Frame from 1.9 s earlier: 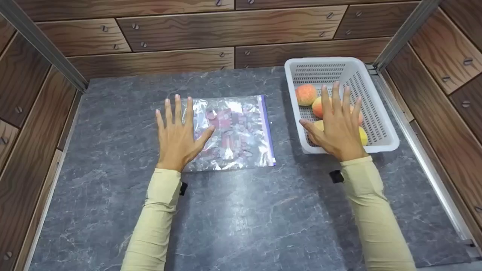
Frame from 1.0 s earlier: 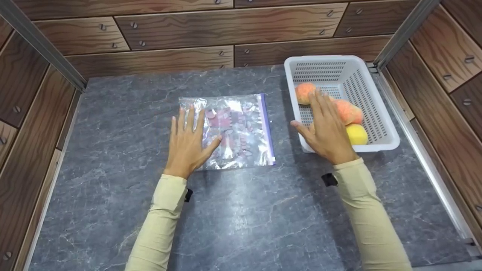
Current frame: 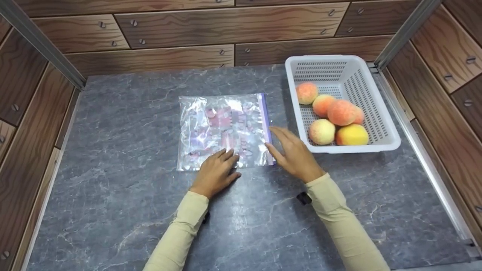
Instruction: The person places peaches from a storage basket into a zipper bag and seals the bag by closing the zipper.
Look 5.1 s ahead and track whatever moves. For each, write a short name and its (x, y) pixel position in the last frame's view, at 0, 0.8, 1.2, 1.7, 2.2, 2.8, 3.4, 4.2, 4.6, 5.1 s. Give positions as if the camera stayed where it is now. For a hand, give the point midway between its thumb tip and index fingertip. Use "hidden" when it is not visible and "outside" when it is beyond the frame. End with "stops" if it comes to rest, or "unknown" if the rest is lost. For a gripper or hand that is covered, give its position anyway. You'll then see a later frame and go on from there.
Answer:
clear zipper bag with pink zipper: (225, 137) (225, 137) (224, 137) (223, 138) (223, 146) (226, 147) (224, 145) (222, 146) stops
left hand: (246, 168) (242, 167) (235, 166) (233, 167) (237, 179) (255, 161) (270, 145) (265, 147) (264, 147) (261, 150)
right hand: (274, 140) (275, 148) (278, 148) (278, 144) (272, 142) (273, 146) (272, 142) (266, 146) (265, 148) (267, 150)

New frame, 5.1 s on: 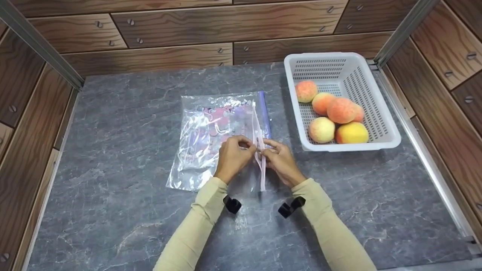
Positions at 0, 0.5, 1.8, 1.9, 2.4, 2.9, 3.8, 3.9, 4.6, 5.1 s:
clear zipper bag with pink zipper: (218, 148) (219, 154) (223, 155) (221, 156) (221, 158) (220, 158) (219, 158) stops
large pink-orange peach: (341, 111) (341, 111) (341, 111) (341, 111) hidden hidden (340, 111) (340, 111) (337, 92) (296, 101)
left hand: (261, 149) (260, 146) (225, 152) (230, 151) (246, 150) stops
right hand: (266, 149) (267, 149) (280, 152) (278, 152) (274, 152) (314, 104) (330, 108) (330, 112) (330, 94) (294, 97)

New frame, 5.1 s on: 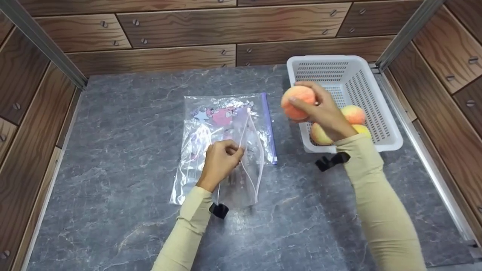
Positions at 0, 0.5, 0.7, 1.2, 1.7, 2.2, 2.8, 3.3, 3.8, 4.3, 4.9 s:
large pink-orange peach: (299, 102) (258, 131) (252, 141) (257, 143) (256, 146) (253, 149) (248, 153) (246, 156) (244, 165) (243, 169) (243, 169)
right hand: (297, 98) (264, 131) (259, 141) (261, 144) (257, 148) (254, 153) (251, 156) (250, 158) (261, 153) (318, 90) (344, 103)

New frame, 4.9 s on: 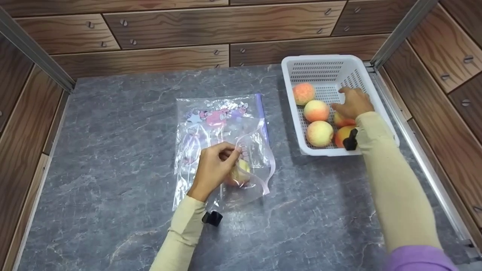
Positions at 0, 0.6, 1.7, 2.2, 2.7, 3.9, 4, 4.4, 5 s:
yellow and red peach: (346, 117) (346, 116) (324, 89) (275, 129) (259, 158) (258, 161) (257, 161) stops
right hand: (340, 103) (341, 120) (324, 88) (282, 127) (266, 156) (261, 163) (260, 164) (256, 166) (253, 164)

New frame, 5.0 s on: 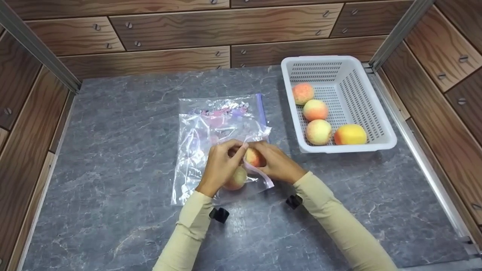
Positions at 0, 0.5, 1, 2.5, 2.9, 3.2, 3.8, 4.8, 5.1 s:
yellow and red peach: (316, 111) (316, 111) (316, 111) (322, 98) (318, 85) (299, 98) (265, 137) (256, 148) (255, 147)
right hand: (254, 161) (267, 149) (308, 85) (323, 101) (319, 88) (302, 100) (273, 138) (264, 150) (263, 148)

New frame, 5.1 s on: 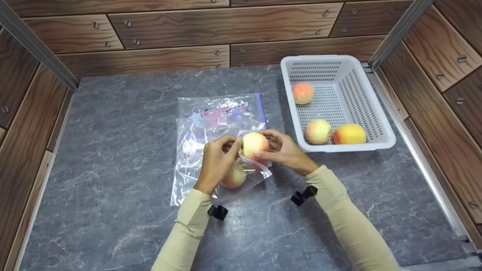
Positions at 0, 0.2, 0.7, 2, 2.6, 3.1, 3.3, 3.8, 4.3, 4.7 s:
yellow and red peach: (255, 146) (254, 145) (254, 143) (253, 141) (247, 137) (247, 139) (246, 139) (243, 142) stops
right hand: (263, 148) (261, 145) (261, 142) (255, 143) (251, 142) (253, 144) (254, 145) (253, 146) stops

